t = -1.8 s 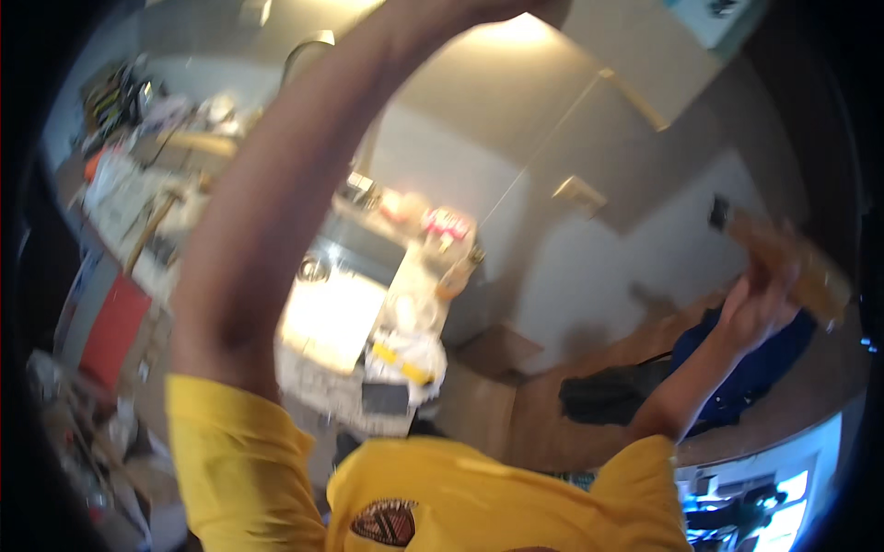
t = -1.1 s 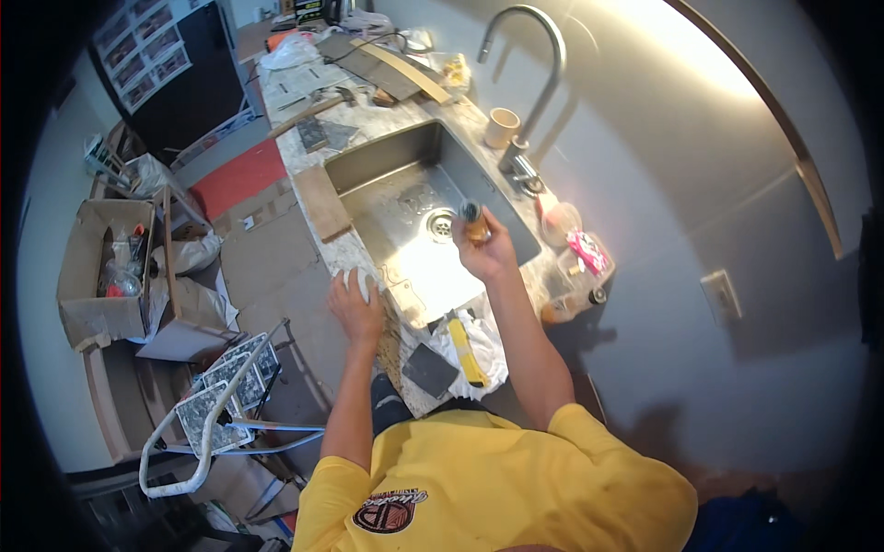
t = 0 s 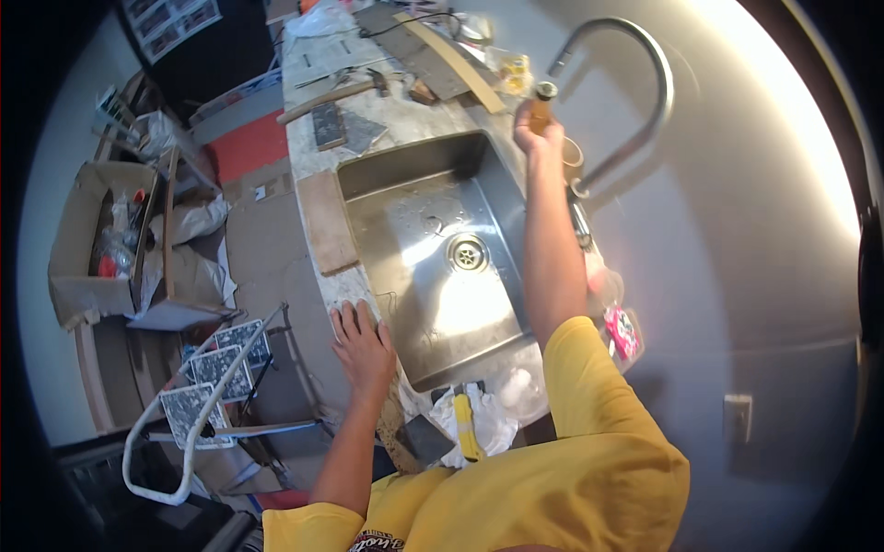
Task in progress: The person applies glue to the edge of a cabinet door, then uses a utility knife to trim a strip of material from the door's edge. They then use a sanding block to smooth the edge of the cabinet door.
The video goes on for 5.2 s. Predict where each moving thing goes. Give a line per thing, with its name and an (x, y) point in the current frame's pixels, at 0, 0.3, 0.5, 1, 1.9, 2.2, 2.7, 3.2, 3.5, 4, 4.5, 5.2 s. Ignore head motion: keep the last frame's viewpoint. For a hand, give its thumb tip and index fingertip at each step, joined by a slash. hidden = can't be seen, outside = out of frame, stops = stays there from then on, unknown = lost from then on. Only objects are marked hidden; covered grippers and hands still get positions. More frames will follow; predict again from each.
bottle of amber glue: (540, 110) (546, 105) (555, 111) (570, 130) (558, 115) (558, 128) stops
gooseneck metal faucet: (658, 58) (658, 58) (658, 58) (658, 58) (658, 58) (642, 40) (661, 66) (684, 107) stops
yellow utility knife: (466, 425) (466, 425) (466, 425) (466, 425) (466, 425) (466, 425) (466, 425) (463, 398) (512, 415) (653, 501) (647, 495) hidden
left hand: (381, 328)/(359, 307) (382, 334)/(358, 312) (380, 332)/(356, 310) (380, 333)/(357, 309) (380, 331)/(355, 308) (382, 332)/(357, 309) (382, 324)/(360, 301) (377, 340)/(367, 317) (420, 405)/(421, 388) (773, 483)/(790, 444) unknown
right hand: (539, 110)/(531, 101) (555, 111)/(548, 97) (560, 121)/(555, 105) (578, 137)/(554, 109) (567, 121)/(538, 106) (566, 36)/(578, 41) (538, 150)/(533, 153) (457, 419)/(472, 405) (504, 436)/(517, 415) (662, 496)/(653, 486) (656, 489)/(648, 480) unknown

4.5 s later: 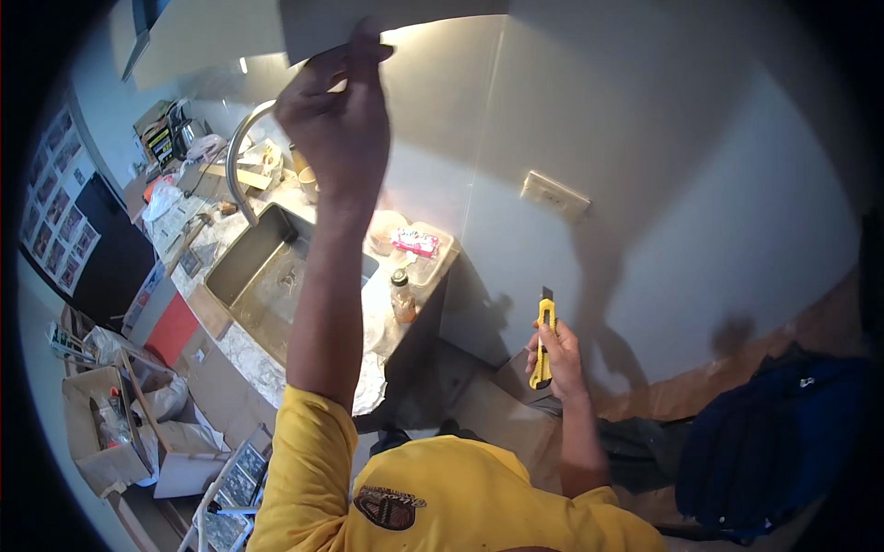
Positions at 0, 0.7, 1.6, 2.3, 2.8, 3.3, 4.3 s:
yellow utility knife: (544, 338) (614, 260) (401, 22) (451, 18) (469, 16) (415, 25) (403, 29)
left hand: (373, 30)/(377, 30) (426, 143)/(425, 134) (450, 245)/(441, 233) (470, 264)/(466, 253) (424, 204)/(409, 189) (300, 102)/(311, 94) (349, 61)/(346, 57)
right hand: (544, 325)/(535, 326) (592, 258)/(609, 215) (394, 61)/(363, 23) (442, 67)/(425, 27) (465, 55)/(433, 24) (416, 52)/(396, 27) (409, 61)/(382, 15)

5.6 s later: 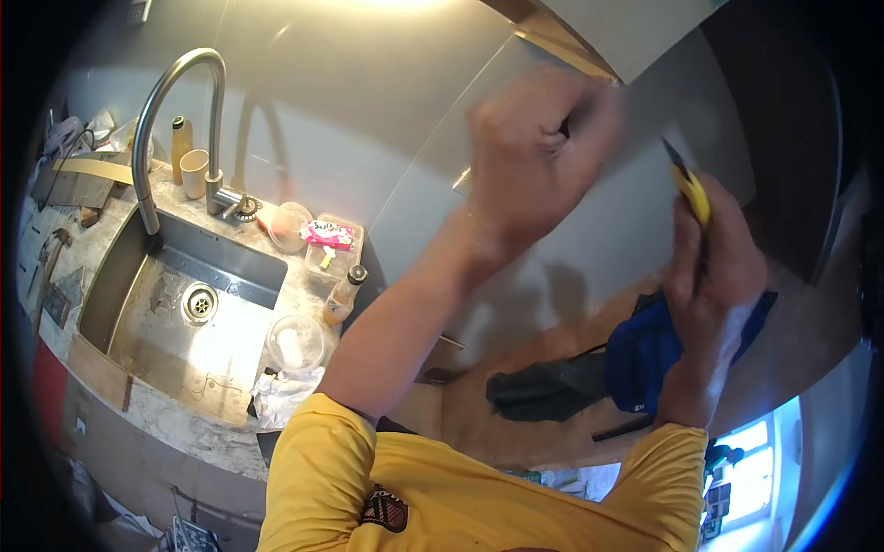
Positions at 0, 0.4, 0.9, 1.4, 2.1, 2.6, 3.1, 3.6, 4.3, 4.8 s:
yellow utility knife: (692, 193) (666, 146) (660, 130) (640, 111) (677, 148) (670, 134) (674, 142) (669, 148) (664, 124) (645, 107)
thin wood veneer strip: (583, 62) (582, 59) (584, 61) (581, 61) (582, 52) (582, 46) (585, 56) (601, 77) (600, 66) (595, 69)
left hand: (610, 98)/(600, 98) (607, 93)/(602, 89) (614, 98)/(607, 100) (606, 93)/(602, 104) (607, 73)/(614, 88) (606, 88)/(601, 98) (601, 86)/(593, 105) (599, 95)/(597, 94) (589, 80)/(598, 82) (568, 66)/(585, 72)
right hand: (681, 205)/(689, 177) (654, 163)/(667, 137) (646, 143)/(659, 125) (624, 127)/(638, 115) (660, 159)/(666, 141) (654, 136)/(662, 119) (650, 137)/(658, 117) (652, 149)/(654, 118) (642, 124)/(651, 103) (622, 113)/(629, 95)

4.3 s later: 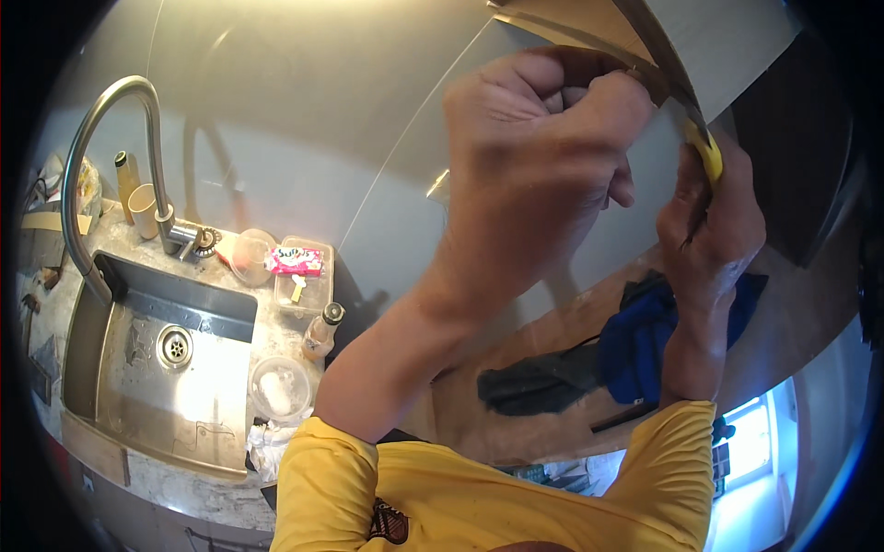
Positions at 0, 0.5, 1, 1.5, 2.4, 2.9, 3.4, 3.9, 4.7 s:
yellow utility knife: (706, 152) (679, 125) (686, 143) (731, 199) (694, 177) (668, 144) (661, 119) (665, 122) (650, 107)
thin wood veneer strip: (642, 76) (633, 77) (634, 78) (620, 75) (632, 74) (617, 56) (615, 57) (613, 62) (587, 49)
left hand: (640, 102)/(645, 102) (609, 77)/(623, 83) (615, 66)/(629, 77) (601, 54)/(607, 69) (686, 119)/(639, 103) (623, 86)/(627, 97) (633, 73)/(626, 71) (600, 55)/(605, 76) (564, 35)/(575, 60)
right hand: (676, 146)/(695, 126) (649, 128)/(662, 109) (655, 141)/(672, 126) (678, 176)/(715, 162) (653, 174)/(681, 151) (645, 145)/(662, 130) (639, 125)/(653, 115) (639, 119)/(653, 108) (625, 108)/(637, 93)

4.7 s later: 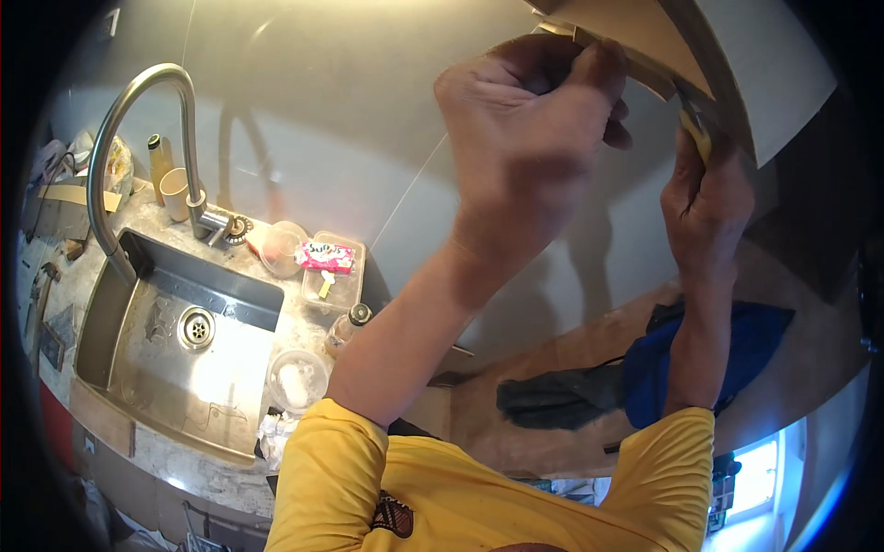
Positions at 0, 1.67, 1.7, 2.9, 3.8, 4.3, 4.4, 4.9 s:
yellow utility knife: (695, 131) (719, 198) (723, 208) (727, 171) (718, 155) (711, 148) (712, 148) (706, 144)
thin wood veneer strip: (635, 68) (599, 58) (600, 59) (602, 56) (600, 65) (594, 58) (595, 63) (600, 63)
left hand: (612, 51)/(622, 78) (587, 36)/(591, 57) (582, 38)/(587, 59) (579, 36)/(584, 54) (581, 54)/(581, 65) stops
right hand: (669, 131)/(682, 116) (669, 147)/(706, 141) (664, 144)/(705, 141) (705, 156)/(727, 141) (682, 135)/(705, 117) (691, 136)/(716, 112) (689, 137)/(712, 115) (680, 131)/(697, 114)

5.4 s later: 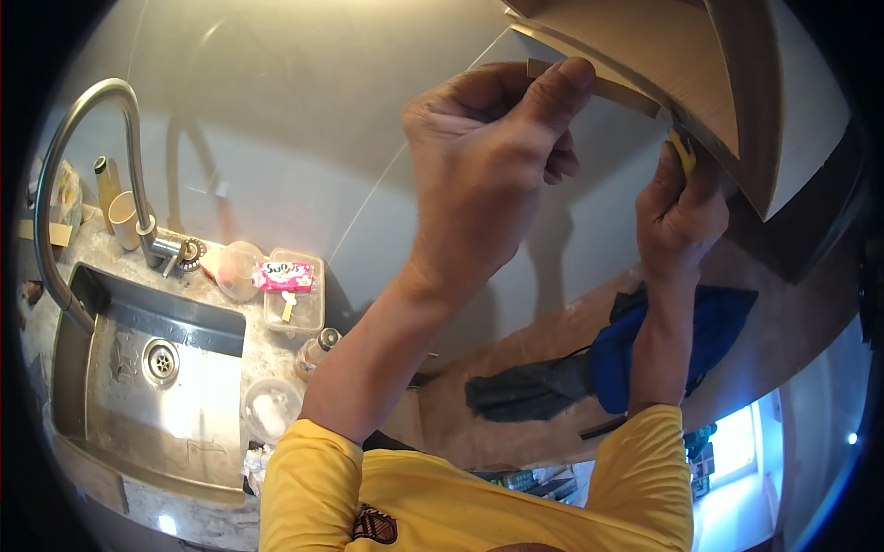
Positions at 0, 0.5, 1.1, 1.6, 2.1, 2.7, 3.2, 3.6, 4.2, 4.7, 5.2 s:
yellow utility knife: (682, 150) (672, 138) (667, 132) (658, 124) (649, 112) (639, 186) (678, 174) (665, 164) (676, 144) (642, 111) (653, 156)
thin wood veneer strip: (605, 88) (602, 86) (588, 71) (574, 51) (558, 47) (548, 60) (550, 64) (550, 57) (553, 55) (547, 50) (549, 49)
left hand: (592, 82)/(586, 88) (583, 81)/(578, 85) (560, 55)/(557, 61) (529, 18)/(536, 45) (508, 25)/(504, 36) (490, 28)/(491, 58) (501, 44)/(503, 53) (501, 33)/(503, 43) (493, 31)/(496, 57) (493, 32)/(493, 49) (493, 28)/(494, 34)
right hand: (655, 139)/(678, 122) (645, 134)/(667, 116) (643, 129)/(658, 112) (637, 118)/(652, 98) (638, 110)/(651, 88) (617, 155)/(633, 149) (640, 106)/(690, 97) (644, 140)/(670, 120) (657, 128)/(680, 113) (635, 115)/(643, 93) (640, 150)/(650, 135)

